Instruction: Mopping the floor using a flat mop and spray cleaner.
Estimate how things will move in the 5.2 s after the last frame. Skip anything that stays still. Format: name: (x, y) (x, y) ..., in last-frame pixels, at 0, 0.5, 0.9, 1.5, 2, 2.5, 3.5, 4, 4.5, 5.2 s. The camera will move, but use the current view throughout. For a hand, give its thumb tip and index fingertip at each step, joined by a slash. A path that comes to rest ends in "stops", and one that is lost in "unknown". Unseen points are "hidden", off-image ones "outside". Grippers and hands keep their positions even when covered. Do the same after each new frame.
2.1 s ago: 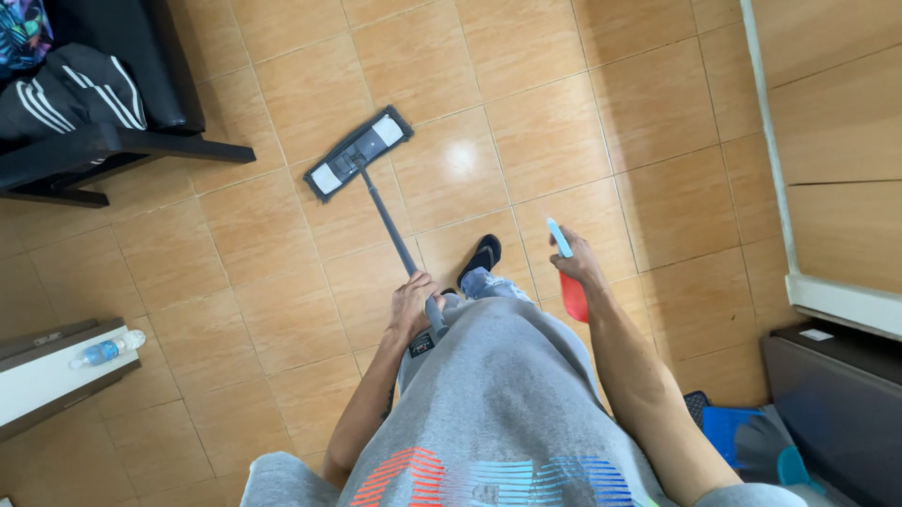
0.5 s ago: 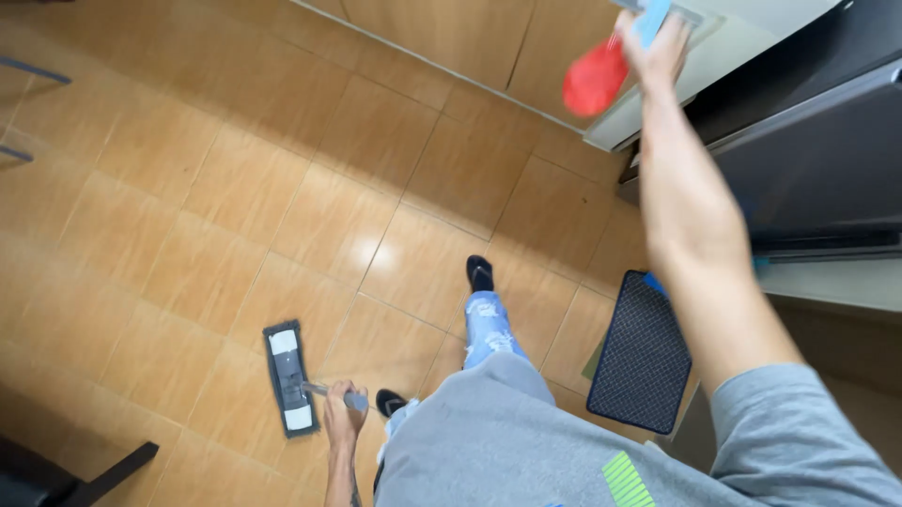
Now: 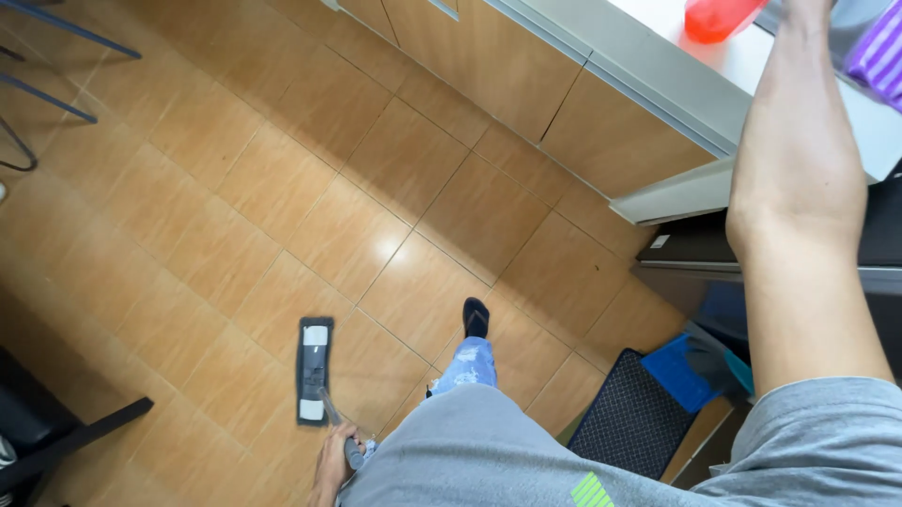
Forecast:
grey flat mop: (314, 372) (300, 395) (316, 434) (381, 468) (367, 416) (234, 338) (247, 337) (447, 421) (326, 342) (266, 280)
red spray bottle with blue nozzle: (660, 120) (680, 52) hidden hidden hidden hidden hidden hidden hidden hidden
left hand: (360, 444)/(354, 441) (346, 439)/(356, 447) (416, 470)/(418, 462) outside outside (379, 474)/(367, 440) (367, 423)/(361, 394) outside (493, 491)/(495, 470) (306, 320)/(301, 293)

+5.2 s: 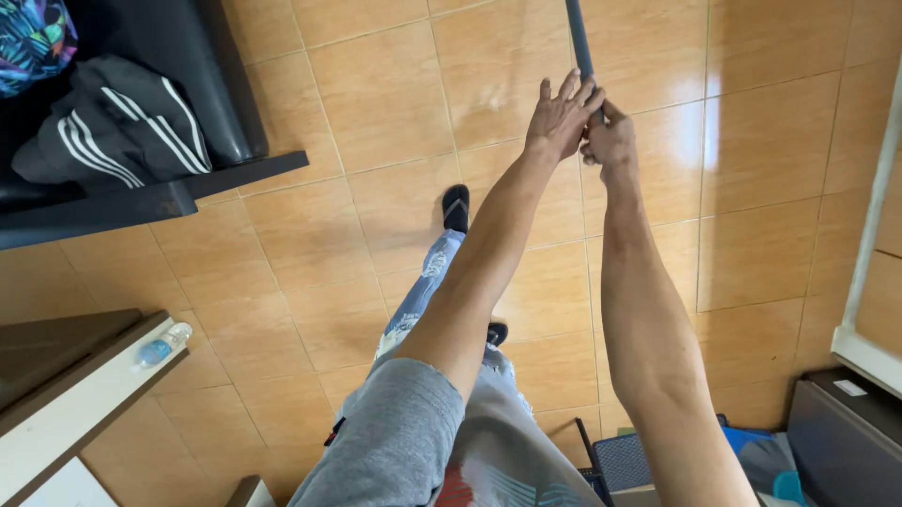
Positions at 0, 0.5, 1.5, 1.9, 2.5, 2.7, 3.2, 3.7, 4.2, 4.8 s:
grey flat mop: (578, 35) (542, 91) (451, 183) outside outside (443, 21) (552, 339) (637, 309) (761, 260) (714, 243)
left hand: (575, 128)/(598, 89) (574, 315)/(591, 294) (537, 422)/(551, 418) (462, 254)/(479, 238) (422, 113)/(436, 85) (450, 225)/(468, 201) outside (516, 446)/(520, 445) (590, 360)/(626, 361) (564, 378)/(598, 354)
right hand: (593, 113)/(592, 98) (588, 323)/(591, 308) (547, 447)/(561, 431) (461, 264)/(466, 259) (422, 116)/(427, 116) (453, 253)/(463, 247) outside outside (626, 358)/(611, 353) (613, 407)/(611, 393)

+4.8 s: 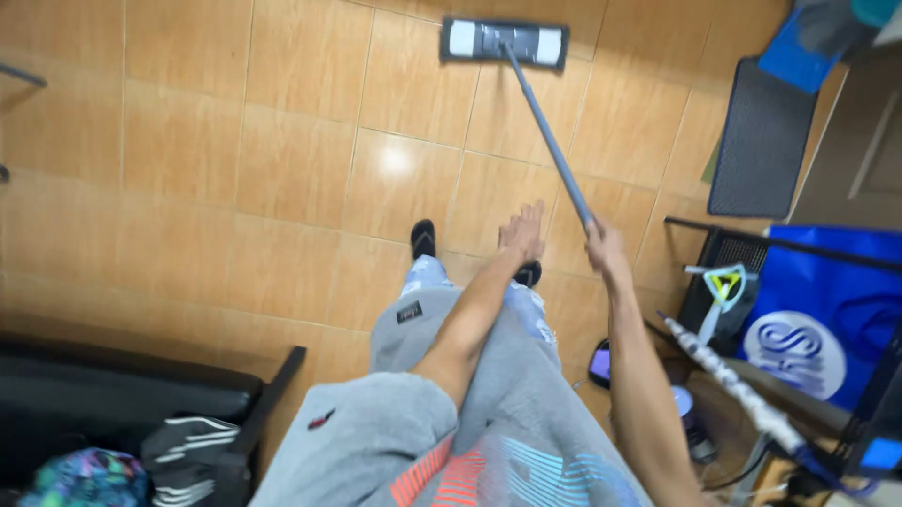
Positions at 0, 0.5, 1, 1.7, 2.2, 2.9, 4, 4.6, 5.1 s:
grey flat mop: (505, 44) (501, 238) (481, 128) outside outside outside outside outside outside
left hand: (539, 244)/(543, 202) (625, 432)/(653, 418) (601, 331)/(605, 319) (590, 14)/outside outside (757, 10)/outside outside outside (608, 85)/(611, 65)
right hand: (591, 223)/(587, 215) (648, 456)/(653, 440) (630, 342)/(632, 334) outside outside outside outside outside (619, 64)/(612, 42)

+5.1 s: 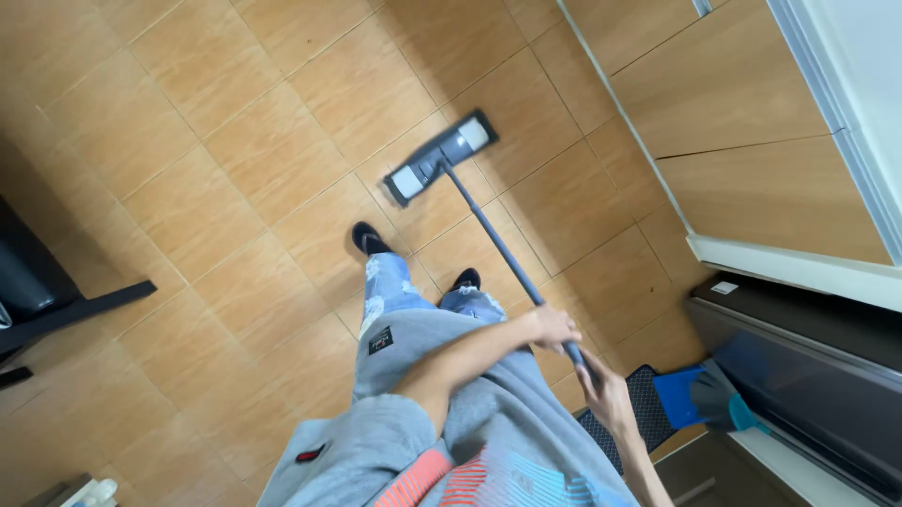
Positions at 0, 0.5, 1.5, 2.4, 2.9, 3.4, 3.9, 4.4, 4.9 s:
grey flat mop: (440, 158) (384, 105) (289, 2) (370, 192) (223, 71) (197, 47) (339, 219) (326, 237) (201, 78)
left hand: (564, 353)/(572, 340) (514, 295)/(523, 283) (419, 151)/(421, 125) (516, 374)/(532, 366) (392, 221)/(400, 196) (334, 171)/(334, 146) (502, 420)/(504, 411) (472, 436)/(483, 426) (325, 226)/(331, 196)
right hand: (578, 365)/(581, 345) (524, 302)/(528, 290) (416, 137)/(420, 142) (531, 390)/(538, 373) (389, 212)/(397, 205) (323, 163)/(331, 161) (507, 442)/(514, 438) (486, 462)/(495, 449) (319, 216)/(330, 224)

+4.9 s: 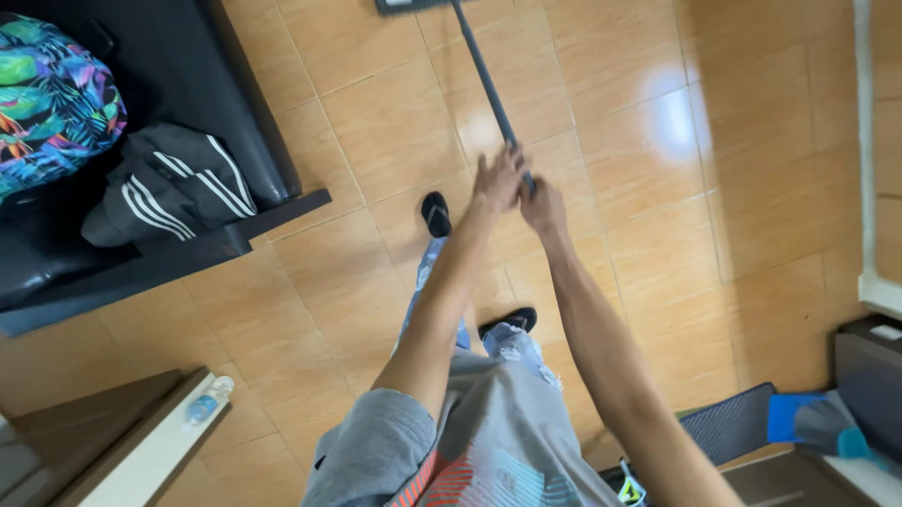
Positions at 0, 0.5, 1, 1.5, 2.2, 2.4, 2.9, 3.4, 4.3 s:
grey flat mop: (440, 3) (461, 34) (568, 309) (592, 404) (738, 263) (733, 311) (730, 337) (594, 405) (752, 339)
left hand: (518, 192)/(531, 161) (541, 218)/(558, 197) (560, 501)/(572, 499) outside (552, 317)/(561, 315) (526, 281)/(535, 277) (559, 428)/(578, 423) outside (610, 445)/(635, 440)
right hand: (524, 184)/(529, 192) (556, 227)/(559, 215) outside outside (617, 382)/(607, 382) (695, 351)/(702, 345) (616, 467)/(628, 455) outside (640, 465)/(642, 454)

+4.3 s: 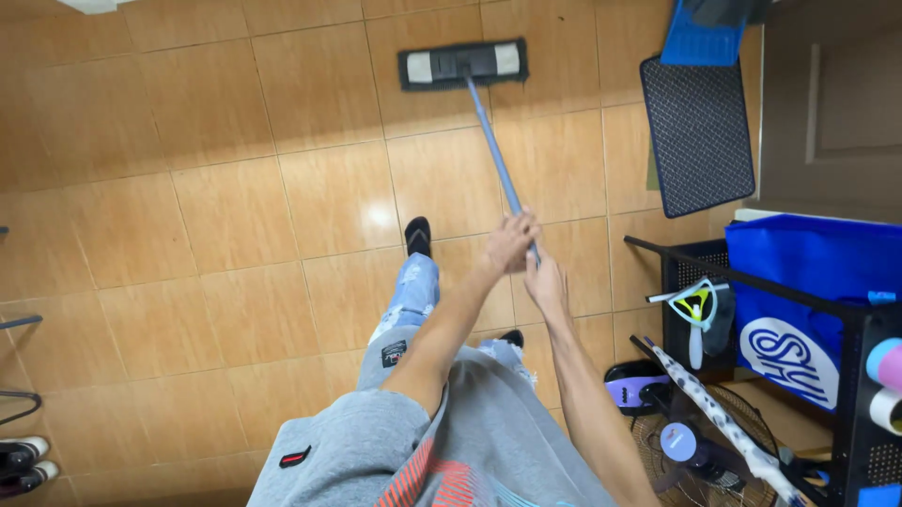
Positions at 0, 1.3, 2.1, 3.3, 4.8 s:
grey flat mop: (462, 65) (515, 104) (262, 35) outside (123, 44)
left hand: (529, 255)/(537, 228) (750, 207)/(747, 187) (500, 49)/(495, 25) outside (331, 1)/(324, 15)
right hand: (532, 251)/(534, 239) (814, 229)/(812, 205) (512, 51)/(511, 27) outside (360, 28)/(354, 6)

